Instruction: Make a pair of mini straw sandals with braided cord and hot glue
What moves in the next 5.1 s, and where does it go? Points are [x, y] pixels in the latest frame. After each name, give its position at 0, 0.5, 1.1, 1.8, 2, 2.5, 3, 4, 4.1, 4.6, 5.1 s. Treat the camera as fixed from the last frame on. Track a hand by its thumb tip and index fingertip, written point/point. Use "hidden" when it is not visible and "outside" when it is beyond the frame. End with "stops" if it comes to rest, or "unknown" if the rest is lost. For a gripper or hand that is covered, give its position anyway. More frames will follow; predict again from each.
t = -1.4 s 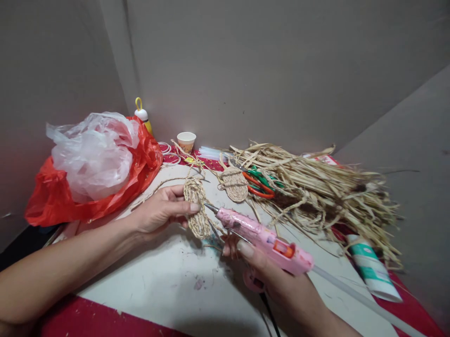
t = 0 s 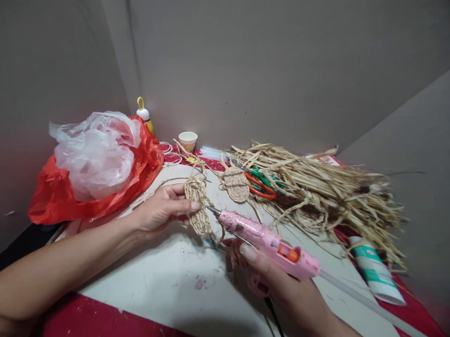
coiled straw sole with trailing braided cord: [198, 206] [196, 205] [195, 203] [193, 199] [192, 198] [191, 196] [191, 196] [191, 193] stops
left hand: [205, 207]/[206, 199] [203, 205]/[204, 197] [202, 202]/[201, 195] [199, 199]/[199, 188] [199, 198]/[198, 189] [197, 195]/[196, 186] [198, 195]/[196, 186] [197, 191]/[192, 187] [197, 190]/[192, 186] [195, 190]/[190, 185] [195, 189]/[188, 185]
right hand: [239, 244]/[228, 245] [239, 246]/[229, 249] [238, 248]/[233, 259] [239, 248]/[234, 261] [238, 247]/[231, 259] [238, 246]/[227, 256] [241, 249]/[235, 262] [240, 248]/[222, 240] [239, 250]/[224, 245] [241, 248]/[227, 255] [237, 249]/[226, 253]

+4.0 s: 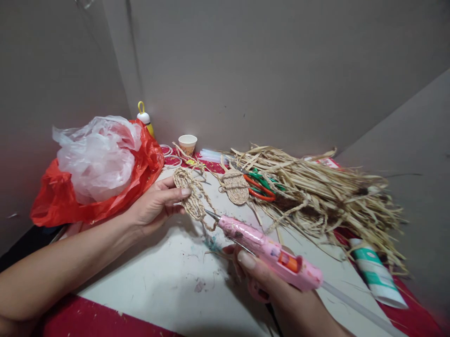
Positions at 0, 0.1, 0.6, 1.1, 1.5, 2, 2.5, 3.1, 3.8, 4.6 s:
pink hot glue gun: [267, 250] [267, 250] [267, 250] [266, 250] [266, 251] [265, 252] [232, 272] [175, 307] stops
coiled straw sole with trailing braided cord: [190, 195] [190, 194] [189, 193] [188, 192] [188, 192] [188, 191] [181, 182] [170, 194] [178, 206] [186, 214]
left hand: [196, 192]/[191, 188] [196, 192]/[191, 188] [194, 191]/[189, 187] [194, 190]/[187, 186] [193, 190]/[189, 184] [190, 189]/[190, 182] [184, 181]/[184, 172] [178, 194]/[184, 186] [186, 212]/[194, 197] [197, 219]/[196, 211]
right hand: [238, 249]/[221, 241] [237, 251]/[222, 246] [238, 248]/[226, 256] [235, 249]/[225, 254] [235, 249]/[224, 249] [236, 250]/[223, 253] unknown

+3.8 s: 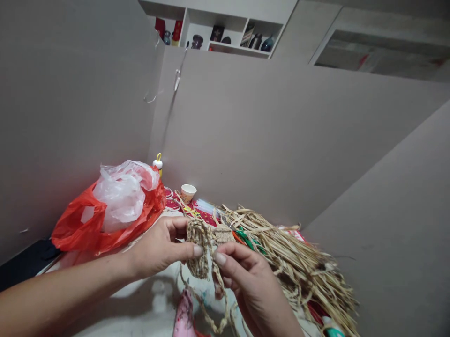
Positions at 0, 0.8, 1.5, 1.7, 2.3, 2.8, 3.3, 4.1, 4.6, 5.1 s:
coiled straw sole with trailing braided cord: [199, 249] [202, 257] [203, 263] [203, 260] [200, 251] [201, 252] [200, 251] [205, 268] [206, 277] [207, 277]
left hand: [210, 255]/[211, 245] [212, 262]/[209, 256] [216, 267]/[209, 261] [215, 264]/[213, 257] [208, 253]/[204, 253] [211, 254]/[210, 254] [209, 255]/[207, 254] [211, 271]/[204, 259] [212, 280]/[205, 268] [213, 279]/[207, 269]
right hand: [212, 252]/[213, 259] [212, 263]/[214, 263] [218, 277]/[206, 264] [224, 270]/[220, 253] [214, 268]/[215, 272] [217, 275]/[223, 284] [213, 271]/[222, 275] [215, 272]/[211, 271] [213, 280]/[206, 279] [213, 272]/[204, 276]

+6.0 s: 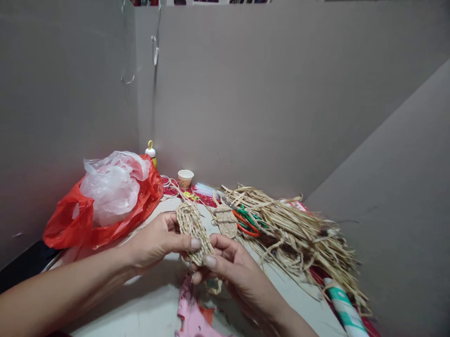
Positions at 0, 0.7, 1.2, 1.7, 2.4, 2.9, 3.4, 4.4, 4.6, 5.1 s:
coiled straw sole with trailing braided cord: [194, 234] [187, 227] [188, 227] [192, 240] [195, 246] [197, 252] [196, 248] [192, 237] [187, 224] [192, 229]
left hand: [204, 245]/[200, 237] [202, 236]/[195, 230] [201, 236]/[196, 231] [205, 247]/[203, 250] [206, 253]/[204, 258] [208, 264]/[204, 260] [207, 263]/[204, 255] [207, 245]/[199, 241] [199, 230]/[193, 226] [203, 233]/[197, 236]
right hand: [201, 257]/[205, 253] [204, 246]/[208, 262] [201, 254]/[205, 268] [209, 247]/[194, 266] [220, 250]/[190, 273] [207, 258]/[192, 285] [217, 252]/[204, 278] [204, 249]/[206, 252] [192, 256]/[193, 239] [198, 243]/[195, 255]

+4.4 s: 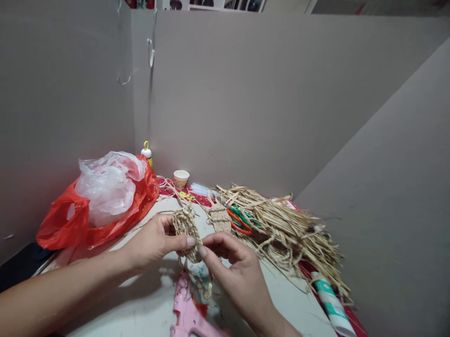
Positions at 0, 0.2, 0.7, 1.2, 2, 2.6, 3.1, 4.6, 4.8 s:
coiled straw sole with trailing braided cord: [188, 235] [182, 223] [187, 227] [202, 218] [191, 219] [199, 246] [198, 252] [215, 241] [213, 242]
left hand: [201, 242]/[194, 239] [194, 228]/[189, 225] [198, 231]/[192, 234] [177, 193]/[181, 193] [183, 209]/[180, 198] [196, 240]/[199, 226] [199, 244]/[200, 230] [190, 226]/[194, 216] [195, 241]/[194, 238]
right hand: [199, 246]/[201, 249] [188, 253]/[188, 237] [193, 241]/[191, 253] [210, 233]/[211, 250] [209, 245]/[203, 225] [190, 250]/[193, 259] [189, 259]/[191, 264] [221, 229]/[222, 235] [219, 233]/[223, 234]

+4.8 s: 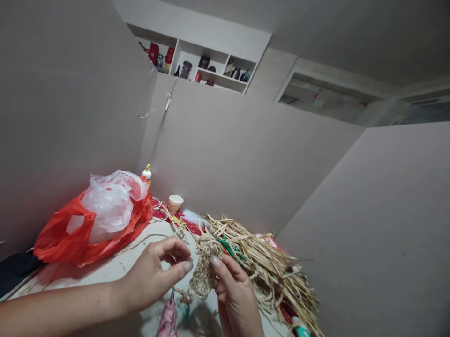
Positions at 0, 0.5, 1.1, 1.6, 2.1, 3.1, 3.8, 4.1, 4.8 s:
coiled straw sole with trailing braided cord: [205, 268] [201, 265] [202, 274] [209, 271] [204, 267] [182, 243] [180, 253] [188, 274] [177, 290]
left hand: [191, 264]/[190, 261] [197, 285]/[185, 268] [196, 281]/[191, 268] [200, 306]/[202, 259] [196, 282]/[197, 268] [186, 252]/[188, 243] [190, 260]/[188, 255] [188, 253]/[189, 239] [189, 289]/[189, 273]
right hand: [211, 259]/[214, 261] [215, 260]/[209, 256] [222, 289]/[211, 241] [213, 277]/[212, 246] [222, 260]/[211, 268] [227, 249]/[221, 271] [192, 269]/[196, 269] [210, 285]/[211, 288] [216, 280]/[207, 262]

